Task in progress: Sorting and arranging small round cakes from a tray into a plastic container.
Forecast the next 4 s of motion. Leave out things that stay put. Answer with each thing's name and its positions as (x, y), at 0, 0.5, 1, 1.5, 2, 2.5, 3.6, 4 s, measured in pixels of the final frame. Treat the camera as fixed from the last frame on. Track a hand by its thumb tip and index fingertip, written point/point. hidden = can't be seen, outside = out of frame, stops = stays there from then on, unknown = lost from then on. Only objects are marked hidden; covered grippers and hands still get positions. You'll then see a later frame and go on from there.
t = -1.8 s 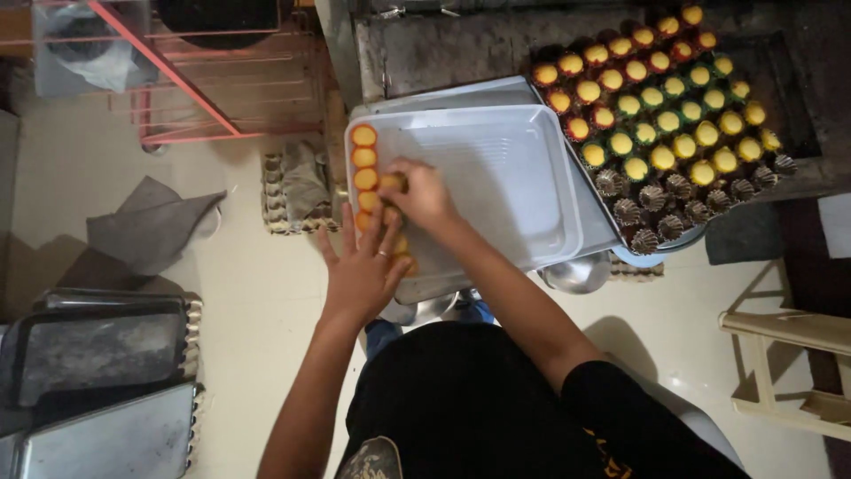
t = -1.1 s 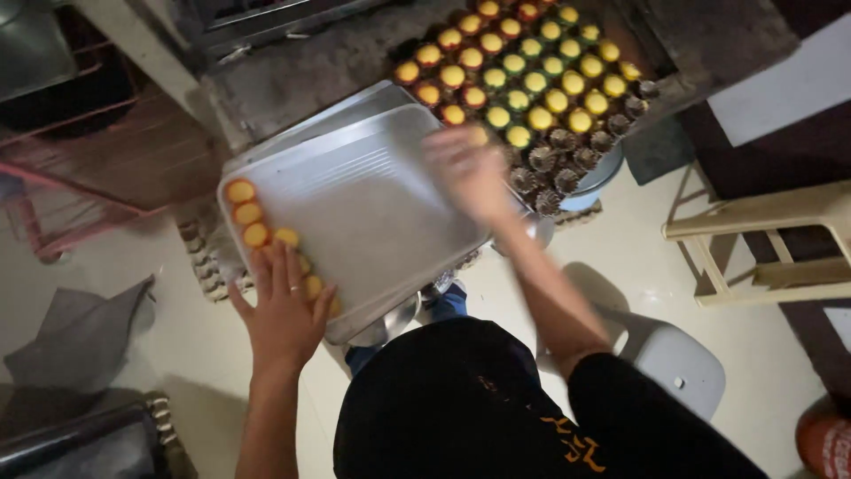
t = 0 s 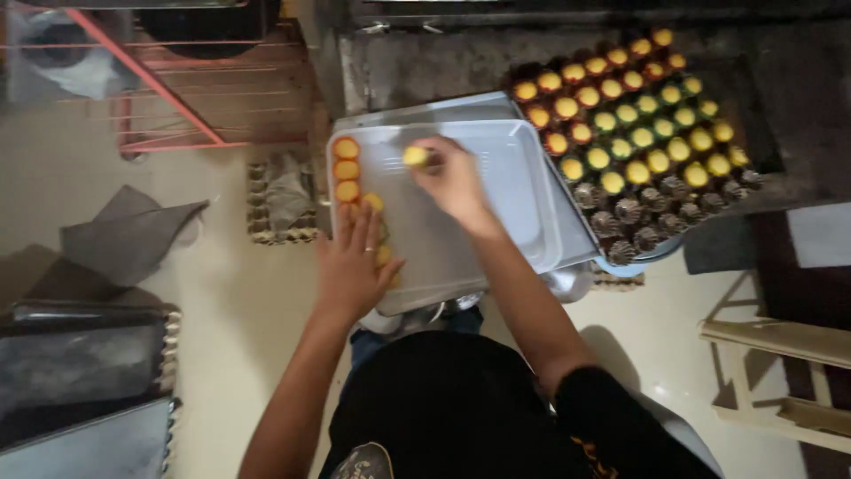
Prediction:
small round yellow cake: (418, 157) (376, 179) hidden hidden hidden hidden hidden hidden
small round yellow cake: (718, 164) (718, 164) (710, 144) (729, 150) (372, 139) (369, 163) hidden hidden
small round yellow cake: hidden hidden hidden hidden hidden hidden (737, 137) (381, 144)
left hand: (400, 261)/(372, 211) (404, 232)/(370, 176) (405, 235)/(375, 186) (411, 227)/(381, 175) (404, 223)/(373, 171) (403, 216)/(374, 166) (398, 213)/(374, 162) (389, 211)/(363, 165)
right hand: (417, 169)/(421, 148) (376, 184)/(367, 168) (685, 149)/(720, 156) (691, 141)/(723, 158) (371, 157)/(377, 139) (375, 161)/(382, 162) (711, 143)/(744, 143) (382, 156)/(393, 137)

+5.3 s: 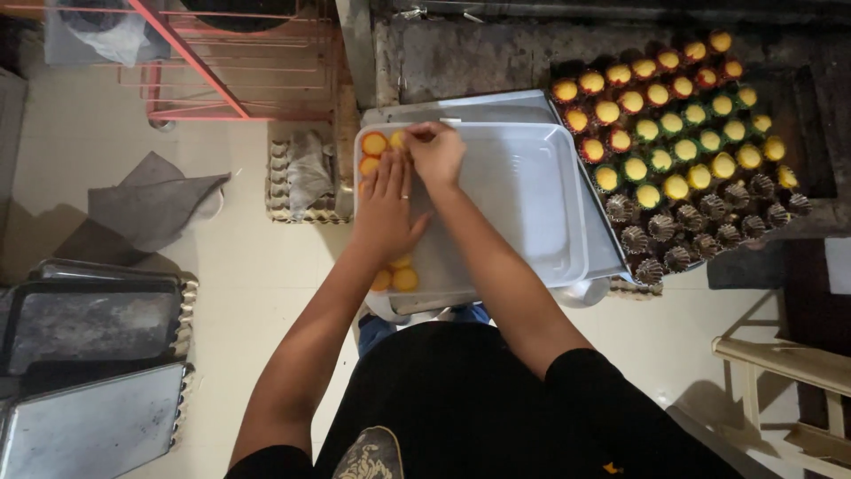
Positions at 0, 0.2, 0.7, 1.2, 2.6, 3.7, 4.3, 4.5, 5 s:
translucent plastic container: (471, 210) (471, 210) (471, 210) (471, 210) (466, 201) (454, 215) (472, 204) (465, 201) (465, 206)
small round yellow cake: (786, 177) (786, 177) (786, 177) (786, 177) (763, 199) (818, 188) (444, 262) (434, 266) (435, 263)
left hand: (429, 217)/(402, 159) (427, 217)/(402, 159) (422, 217)/(403, 160) (415, 192)/(402, 142) (407, 268)/(363, 213) (416, 274)/(347, 219) (399, 253)/(361, 212) (399, 254)/(361, 212) (385, 259)/(360, 215)
right hand: (406, 133)/(411, 131) (407, 129)/(413, 127) (405, 134)/(409, 130) (554, 193)/(547, 179) (756, 193)/(788, 207) (816, 195)/(820, 201) (443, 275)/(456, 256) (435, 266)/(444, 255) (525, 248)/(530, 238)

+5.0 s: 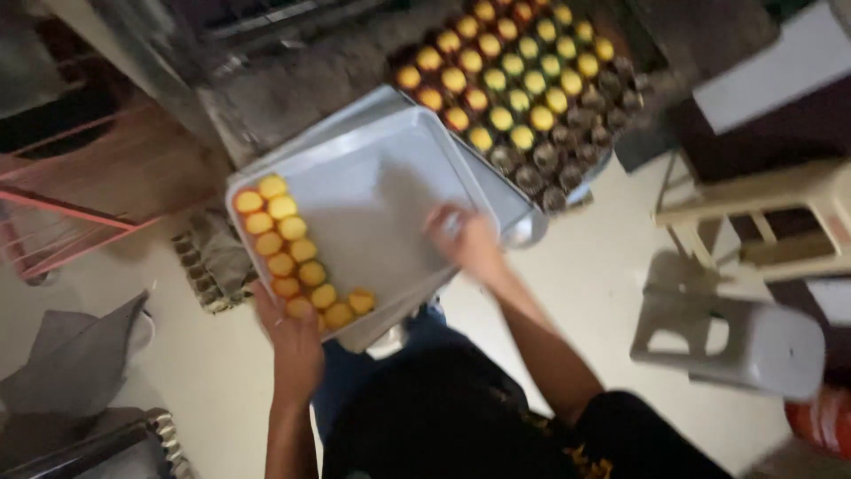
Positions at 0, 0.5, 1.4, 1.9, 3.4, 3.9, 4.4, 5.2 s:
translucent plastic container: (362, 224) (345, 205) (323, 194) (297, 201) (312, 208) stops
pair of yellow cakes in green liners: (501, 137) (484, 121) (471, 122) (425, 137) (340, 262) stops
yellow cake in green liner: hidden (482, 103) (482, 103) (482, 103) (483, 109) (494, 102) (347, 198) (319, 229)
left hand: (313, 310)/(269, 283) (285, 276)/(239, 223) (243, 239)/(207, 198) (239, 235)/(206, 195) (349, 296)/(350, 241) (292, 246)/(280, 199) (292, 234)/(286, 195) (325, 261)/(333, 228)
right hand: (433, 232)/(433, 221) (494, 120)/(510, 98) (455, 123)/(489, 113) (421, 147)/(438, 139) (477, 115)/(488, 100) (480, 109)/(513, 98) (351, 210)/(351, 190) (417, 95)/(433, 73)

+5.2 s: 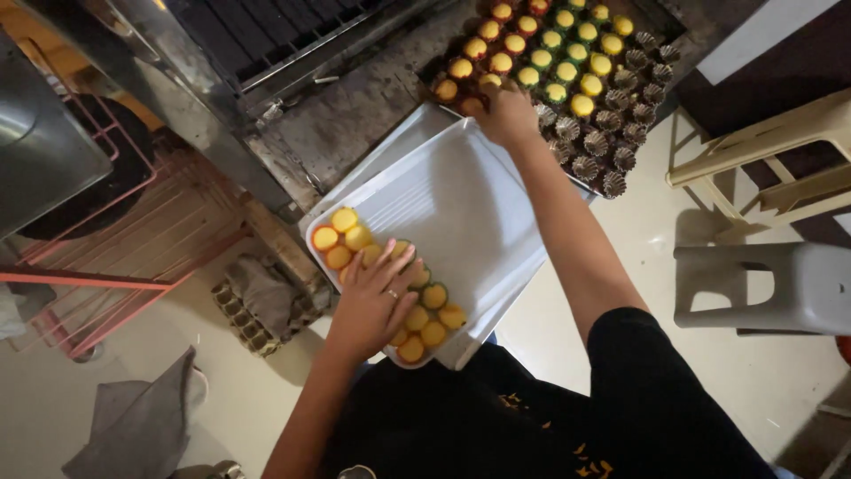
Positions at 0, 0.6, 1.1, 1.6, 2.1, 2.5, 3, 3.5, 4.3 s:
pair of yellow cakes in red liners: (479, 105) (475, 104) (478, 103) (430, 145) (404, 216) (390, 242) (379, 228) stops
pair of yellow cakes in red liners: hidden hidden hidden (461, 102) (461, 102) (461, 102) (461, 102) (449, 99) (453, 84)
left hand: (416, 297)/(418, 262) (412, 289)/(416, 258) (411, 287)/(415, 256) (376, 280)/(368, 243) (387, 250)/(385, 218) (395, 271)/(386, 242) (406, 285)/(395, 252) (406, 287)/(393, 249) (403, 281)/(392, 242)
right hand: (469, 108)/(482, 83) (482, 117)/(495, 93) (477, 109)/(476, 97) (433, 154)/(425, 145) (420, 223)/(390, 205) (395, 233)/(379, 208) (374, 217)/(378, 208) (442, 111)/(446, 89) (446, 108)/(449, 71)

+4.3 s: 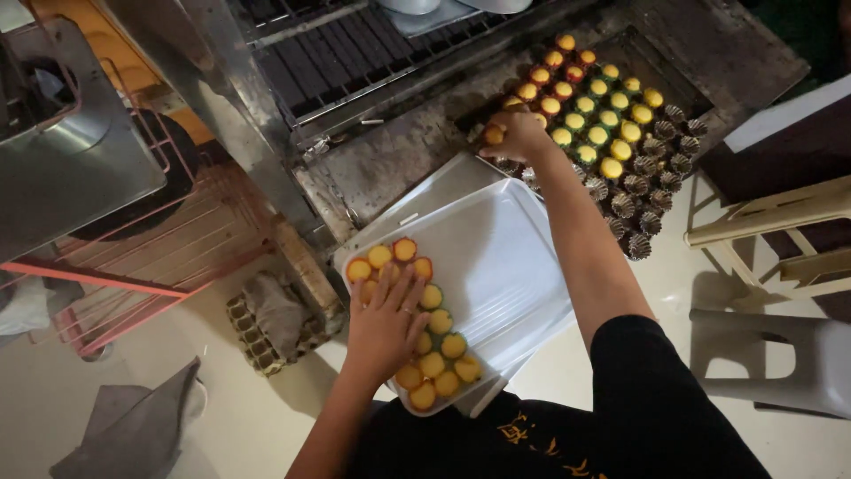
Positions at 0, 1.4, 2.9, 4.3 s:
pair of yellow cakes in red liners: (495, 133) (447, 242) (421, 257) (421, 257)
pair of yellow cakes in red liners: hidden (535, 153) (533, 136) (441, 292)
left hand: (427, 314)/(421, 275) (431, 268)/(436, 240) (446, 283)/(438, 229) (382, 323)/(385, 284)
right hand: (483, 153)/(489, 120) (453, 266)/(456, 238) (521, 148)/(534, 125) (431, 301)/(448, 277)

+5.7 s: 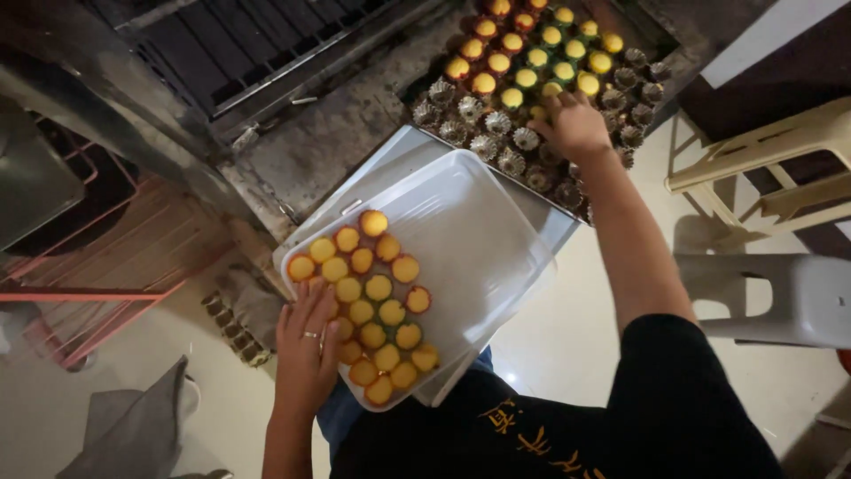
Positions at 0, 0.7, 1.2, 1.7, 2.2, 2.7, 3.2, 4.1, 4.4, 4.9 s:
pair of small yellow cakes: (545, 106) (554, 113) (454, 317) (457, 338) (448, 343) (442, 336) (435, 334) stops
small round yellow cake: hidden hidden hidden hidden hidden (577, 133) (577, 133) (542, 81) stops
left hand: (332, 324)/(329, 289) (330, 321)/(327, 284) (392, 316)/(392, 285) (447, 370)/(438, 337) (434, 324)/(439, 309) (420, 322)/(423, 282) (424, 323)/(423, 276) (271, 317)/(284, 281) (230, 311)/(268, 270) (234, 308)/(276, 270)
right hand: (530, 125)/(548, 95) (541, 118)/(553, 103) (460, 333)/(455, 311) (471, 343)/(461, 323) (449, 356)/(451, 330) (451, 332)/(452, 323) (446, 332)/(447, 314) (528, 97)/(555, 67) (537, 88)/(557, 66) (540, 89)/(555, 71)

